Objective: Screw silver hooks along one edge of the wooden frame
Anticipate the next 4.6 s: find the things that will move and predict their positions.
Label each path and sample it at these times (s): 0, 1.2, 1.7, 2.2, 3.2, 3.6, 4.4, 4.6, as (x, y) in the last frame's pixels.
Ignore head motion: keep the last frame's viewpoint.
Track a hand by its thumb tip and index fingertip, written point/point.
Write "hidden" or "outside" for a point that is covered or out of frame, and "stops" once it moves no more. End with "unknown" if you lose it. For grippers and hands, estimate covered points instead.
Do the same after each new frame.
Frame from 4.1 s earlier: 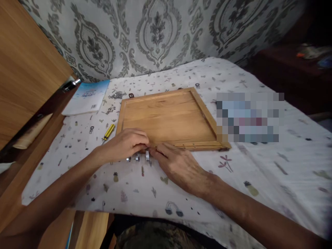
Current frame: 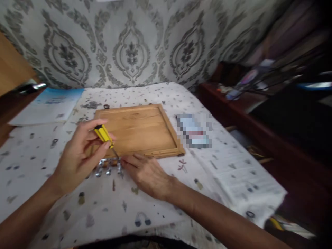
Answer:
yellow and black screwdriver: (106, 139) (105, 142) (104, 142) (106, 143) (113, 145) (108, 144) (107, 148) (108, 144)
left hand: (110, 144)/(107, 122) (111, 133)/(115, 127) (108, 132)/(117, 127) (112, 132)/(120, 124) (113, 135)/(118, 126) (110, 134)/(115, 126) (116, 138)/(118, 128) (113, 136)/(116, 125)

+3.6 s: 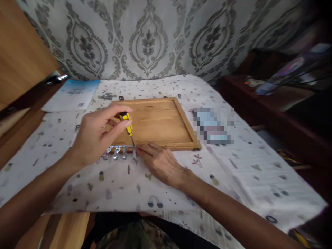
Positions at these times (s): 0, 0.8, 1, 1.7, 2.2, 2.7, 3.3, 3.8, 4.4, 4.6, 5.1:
left hand: (129, 120)/(133, 113) (134, 124)/(137, 115) (131, 123)/(135, 112) (139, 125)/(141, 118) (137, 122)/(139, 116) (137, 124)/(142, 118) (129, 117)/(139, 116) (144, 109)/(146, 110) (142, 105)/(141, 114) (147, 111)/(150, 115) (143, 112)/(149, 110)

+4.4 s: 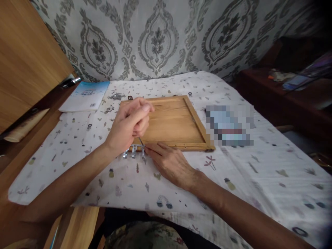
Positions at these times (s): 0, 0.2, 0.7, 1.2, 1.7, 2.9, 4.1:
left hand: (153, 104)/(152, 114) (159, 110)/(161, 114) (154, 111)/(159, 109) (148, 123)/(136, 126) (153, 118)/(149, 116) (162, 100)/(154, 118) (149, 97)/(147, 107)

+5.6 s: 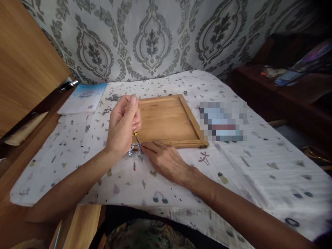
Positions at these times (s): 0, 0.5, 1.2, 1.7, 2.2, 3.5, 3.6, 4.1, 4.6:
left hand: (143, 90)/(138, 110) (142, 89)/(143, 107) (143, 91)/(141, 110) (145, 91)/(144, 109) (150, 88)/(146, 111) (146, 92)/(144, 110) (146, 92)/(145, 111) (145, 93)/(143, 110) (158, 104)/(154, 116)

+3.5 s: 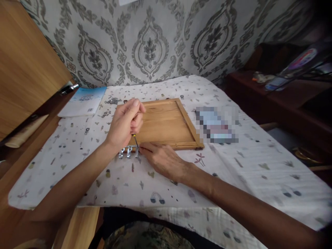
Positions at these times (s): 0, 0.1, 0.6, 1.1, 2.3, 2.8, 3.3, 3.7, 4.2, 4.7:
left hand: (143, 97)/(142, 114) (144, 98)/(142, 114) (143, 98)/(141, 114) (154, 108)/(151, 119) (149, 104)/(147, 114) (144, 101)/(142, 114) (144, 100)/(143, 115) (143, 94)/(140, 114) (138, 91)/(138, 113) (143, 97)/(140, 115)

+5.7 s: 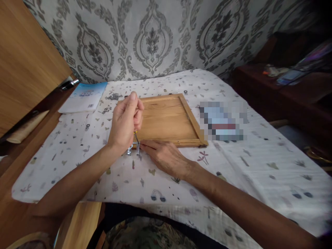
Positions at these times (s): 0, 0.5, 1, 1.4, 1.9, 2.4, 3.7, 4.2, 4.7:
left hand: (137, 84)/(141, 110) (140, 88)/(141, 111) (142, 94)/(139, 112) (141, 91)/(140, 112) (143, 91)/(140, 111) (139, 94)/(139, 113) (132, 93)/(141, 112) (133, 91)/(140, 112) (144, 91)/(141, 114)

